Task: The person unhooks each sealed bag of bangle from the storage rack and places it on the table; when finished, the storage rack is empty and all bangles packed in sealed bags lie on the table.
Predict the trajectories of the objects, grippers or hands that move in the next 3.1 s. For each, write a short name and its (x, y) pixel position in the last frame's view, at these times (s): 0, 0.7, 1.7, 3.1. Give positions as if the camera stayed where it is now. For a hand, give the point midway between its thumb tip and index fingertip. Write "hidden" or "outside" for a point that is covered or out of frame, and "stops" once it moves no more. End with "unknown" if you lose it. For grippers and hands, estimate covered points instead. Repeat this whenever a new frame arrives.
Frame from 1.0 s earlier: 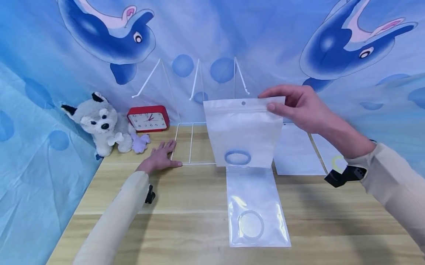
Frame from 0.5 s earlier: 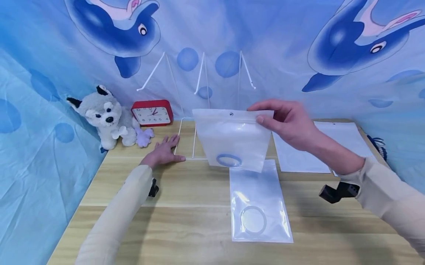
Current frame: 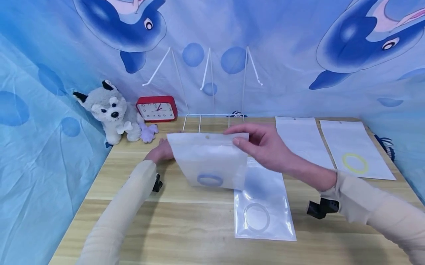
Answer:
white sealed bag with blue bangle: (209, 161) (202, 188) (204, 197) (204, 199)
right hand: (227, 138) (216, 153) (214, 160) (222, 158)

